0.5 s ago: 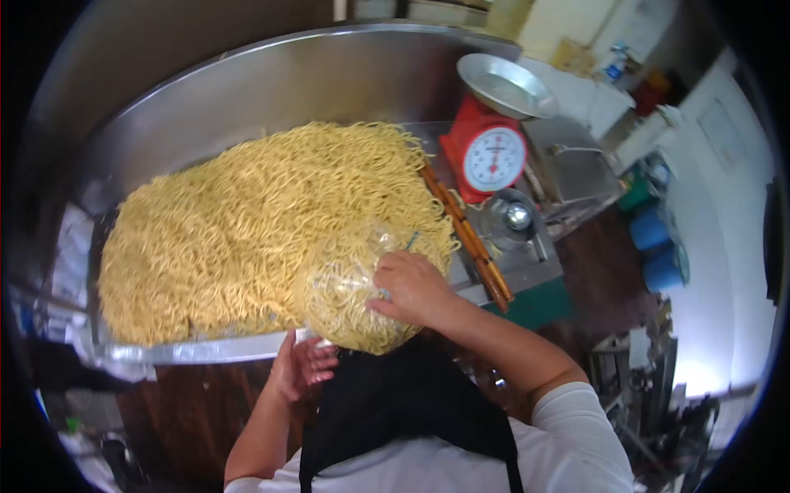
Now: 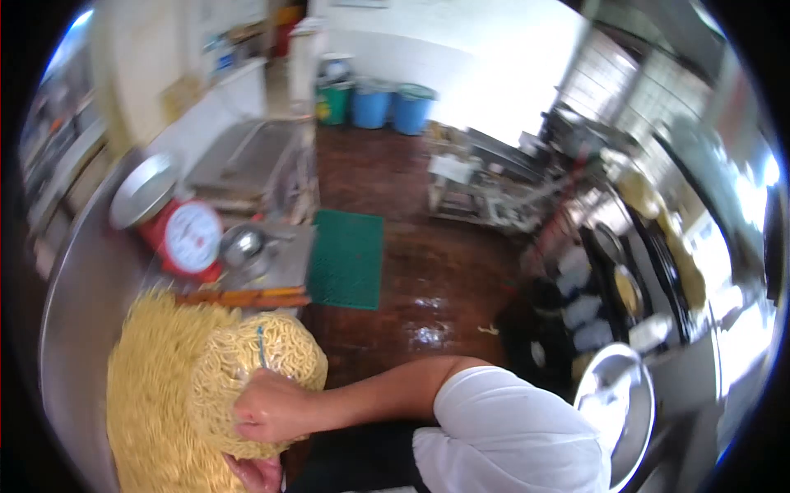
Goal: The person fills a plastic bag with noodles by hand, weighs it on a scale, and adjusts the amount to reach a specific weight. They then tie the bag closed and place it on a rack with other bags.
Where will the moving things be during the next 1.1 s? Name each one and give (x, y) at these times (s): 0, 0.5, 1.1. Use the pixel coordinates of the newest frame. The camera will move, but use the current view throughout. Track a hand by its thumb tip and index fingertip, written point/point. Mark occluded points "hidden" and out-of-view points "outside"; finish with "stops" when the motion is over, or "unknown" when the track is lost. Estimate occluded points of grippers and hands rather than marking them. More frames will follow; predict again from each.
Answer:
clear plastic bag of yellow noodles: (255, 383) (487, 280) (571, 235)
left hand: (216, 444)/(233, 419) (401, 265)/(424, 277) (535, 225)/(540, 242)
right hand: (245, 420)/(264, 414) (490, 249)/(502, 263) (592, 214)/(600, 232)

